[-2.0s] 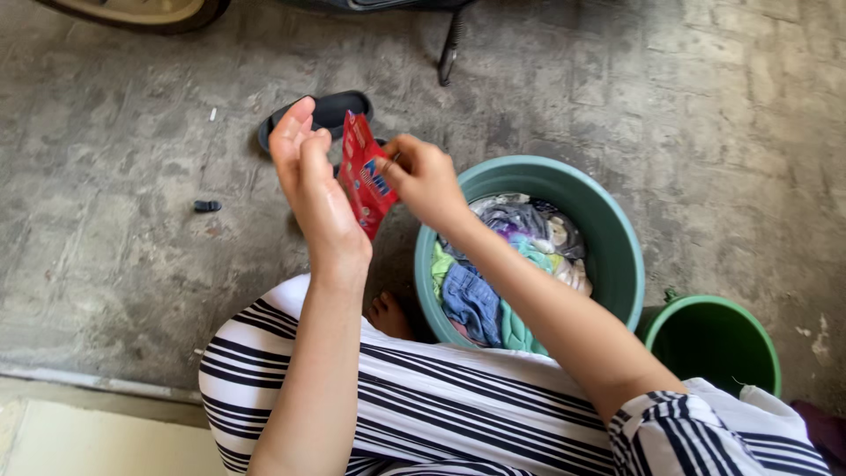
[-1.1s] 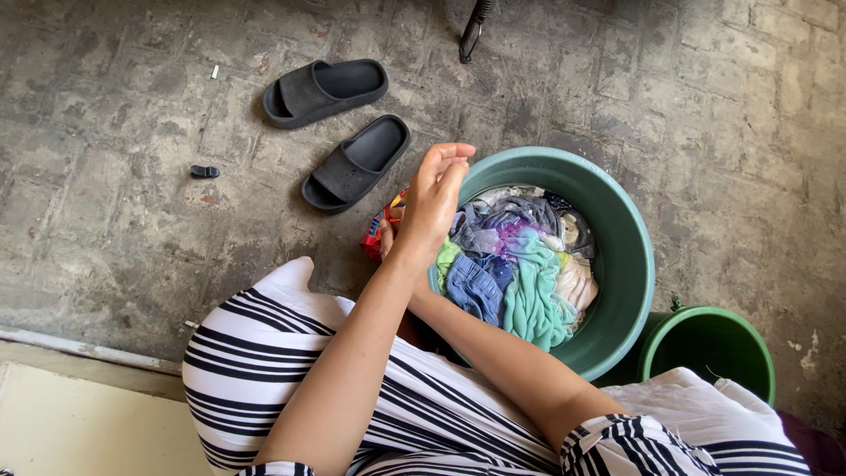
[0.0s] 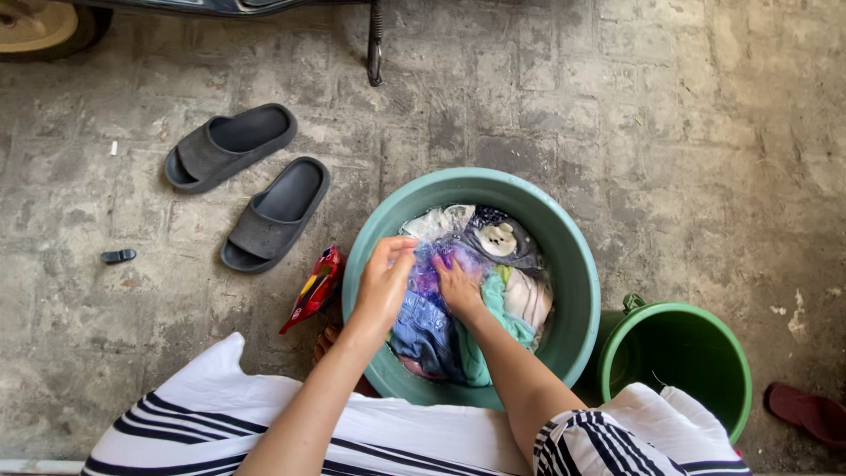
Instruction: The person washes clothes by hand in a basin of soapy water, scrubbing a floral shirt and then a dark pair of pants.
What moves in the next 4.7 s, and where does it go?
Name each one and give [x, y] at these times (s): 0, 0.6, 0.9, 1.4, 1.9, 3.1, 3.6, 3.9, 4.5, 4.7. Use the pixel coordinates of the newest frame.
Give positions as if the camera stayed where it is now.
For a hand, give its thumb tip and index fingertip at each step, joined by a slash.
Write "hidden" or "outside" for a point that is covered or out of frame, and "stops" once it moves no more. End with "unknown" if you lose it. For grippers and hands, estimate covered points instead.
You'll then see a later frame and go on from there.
white floral shirt: [439, 222] [439, 222] [439, 222] [439, 222] [439, 222] [434, 237] [499, 285] [565, 335] [512, 308] [490, 283]
gray-purple garment: [463, 254] [462, 262] [463, 260] [520, 401] stops
left hand: [410, 252]/[413, 241] [425, 211]/[427, 205] [436, 173]/[437, 163] [460, 128]/[462, 113] [430, 314]/[425, 256] [429, 278]/[419, 263] [474, 255]/[473, 216] [509, 265]/[492, 234] [482, 227]/[469, 222] [464, 208]/[465, 212]
right hand: [437, 273]/[440, 250] [437, 244]/[444, 241] [444, 273]/[452, 262] [473, 173]/[471, 162] [430, 309]/[463, 263] [434, 260]/[448, 236] [474, 234]/[487, 230] [567, 237]/[570, 227] [490, 279]/[528, 230] [469, 256]/[480, 236]

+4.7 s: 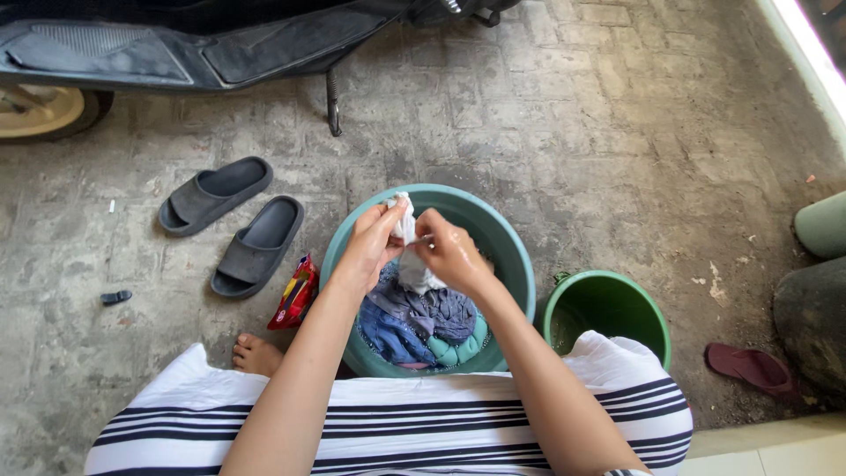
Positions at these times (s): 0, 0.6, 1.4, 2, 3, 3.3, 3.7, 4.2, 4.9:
white floral shirt: [412, 245] [409, 213] [399, 270] [416, 271] [415, 249] [393, 249] [422, 238] [400, 271] [407, 255]
left hand: [403, 206]/[407, 213] [358, 182]/[358, 182] [412, 218]/[416, 223] [406, 201]/[418, 204] [364, 197]/[399, 201] [333, 182]/[372, 175] [413, 210]/[442, 195] [390, 215]/[400, 222] [418, 191]/[443, 206]
right hand: [411, 244]/[419, 228] [508, 179]/[500, 161] [450, 233]/[440, 231] [416, 240]/[408, 226] [487, 230]/[477, 222] [491, 260]/[492, 254] [407, 250]/[397, 244] [438, 261]/[429, 248] [424, 257]/[431, 229]

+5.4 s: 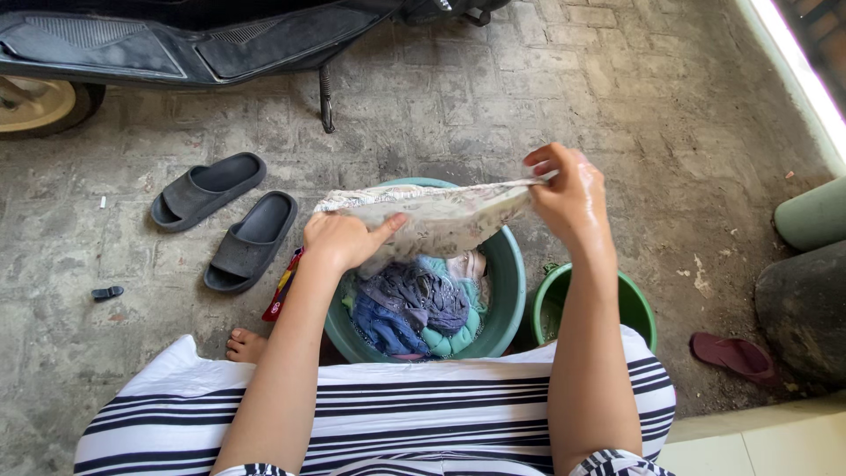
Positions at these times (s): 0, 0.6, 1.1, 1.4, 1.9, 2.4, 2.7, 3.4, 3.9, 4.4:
white floral shirt: [430, 218] [435, 231] [411, 263] [407, 281] [413, 257] [421, 253] [411, 270] [410, 262] [415, 224] [414, 234]
left hand: [401, 216]/[356, 243] [384, 189]/[355, 167] [388, 295]/[399, 267] [394, 296]/[392, 284] [407, 236]/[394, 239] [385, 280]/[378, 260] [402, 314]/[400, 288] [398, 251]/[387, 262] [359, 229]/[399, 245] [394, 233]/[417, 229]
right hand: [536, 183]/[527, 160] [544, 192]/[510, 177] [405, 288]/[414, 262] [405, 274]/[417, 259] [424, 239]/[435, 220] [439, 226]/[436, 218] [412, 298]/[413, 268] [424, 255]/[425, 240] [426, 214]/[414, 194] [420, 230]/[428, 220]

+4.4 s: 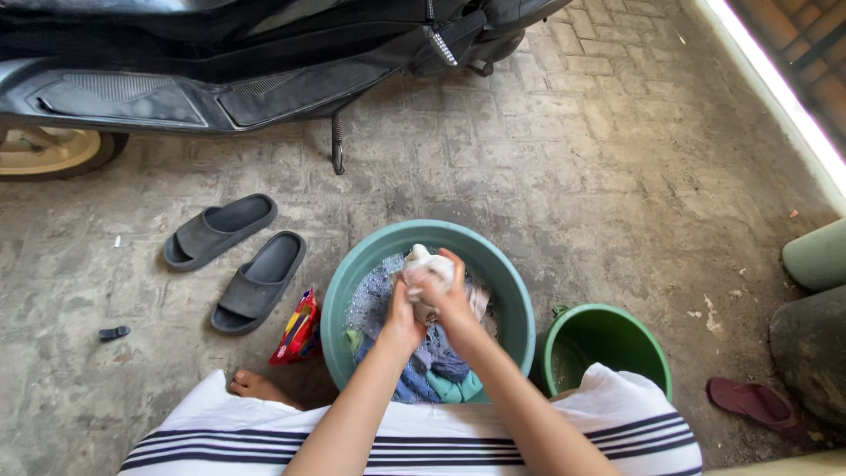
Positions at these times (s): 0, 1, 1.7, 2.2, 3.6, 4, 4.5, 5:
white floral shirt: [426, 275] [393, 292] [408, 292] [423, 288] [404, 290] [436, 309] [432, 308] [404, 286]
left hand: [405, 272]/[428, 268] [394, 279]/[418, 283] [395, 275]/[410, 280] [402, 256]/[413, 262] [393, 266]/[416, 267] [407, 257]/[426, 262] [407, 267]/[427, 277] [407, 275]/[420, 278]
right hand: [433, 272]/[440, 261] [402, 287]/[405, 286] [399, 292]/[406, 291] [432, 270]/[447, 262] [394, 292]/[404, 289] [443, 248]/[452, 241] [426, 271]/[420, 256] [403, 275]/[411, 286]

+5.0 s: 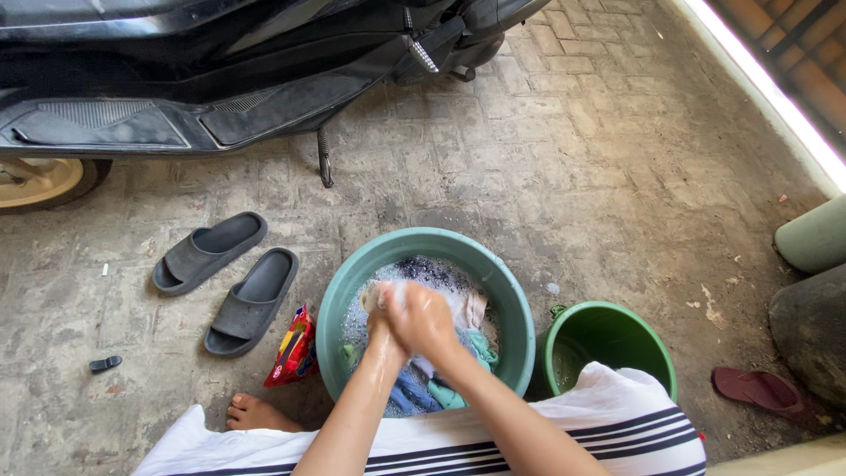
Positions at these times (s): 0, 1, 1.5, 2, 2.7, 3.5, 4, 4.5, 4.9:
white floral shirt: [387, 299] [418, 308] [420, 308] [402, 287] [396, 291] [422, 316] [433, 301] [403, 309] [397, 301]
left hand: [391, 288]/[405, 289] [399, 273]/[411, 286] [399, 268]/[420, 276] [392, 284]/[404, 270] [371, 274]/[403, 273] [390, 268]/[420, 260] [391, 259]/[391, 266] [385, 275]/[418, 281] [386, 281]/[407, 285]
right hand: [384, 289]/[394, 299] [424, 262]/[431, 254] [413, 296]/[419, 257] [399, 329]/[383, 292] [370, 330]/[385, 303] [428, 252]/[430, 260] [431, 259]/[435, 243] [392, 303]/[393, 294] [379, 309]/[388, 306]

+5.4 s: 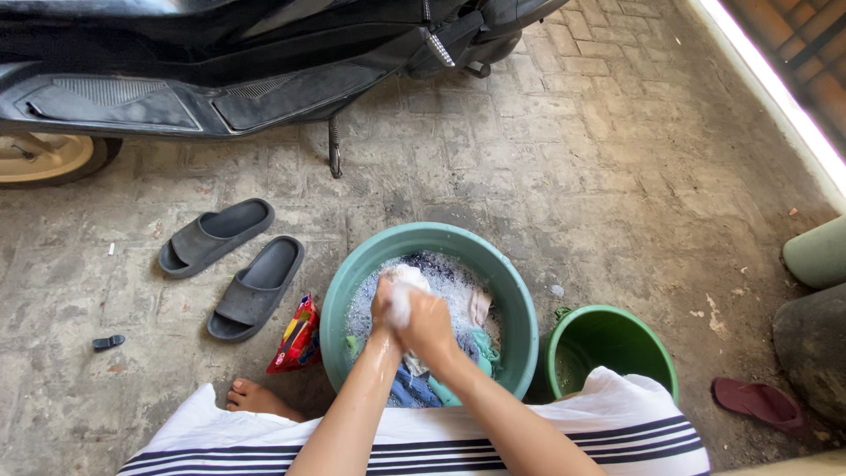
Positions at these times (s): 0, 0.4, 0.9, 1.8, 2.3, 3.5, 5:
white floral shirt: [406, 291] [416, 280] [441, 281] [404, 278] [403, 272] [448, 291] [396, 285]
left hand: [383, 272]/[403, 287] [392, 246]/[411, 249] [414, 251]/[438, 254] [380, 263]/[409, 260] [386, 266]/[411, 263] [420, 276]/[430, 281] [378, 266]/[392, 270]
right hand: [389, 295]/[399, 291] [442, 259]/[443, 238] [432, 266]/[440, 231] [378, 328]/[394, 302] [390, 303]/[410, 295] [460, 226]/[459, 225] [393, 317]/[394, 300]

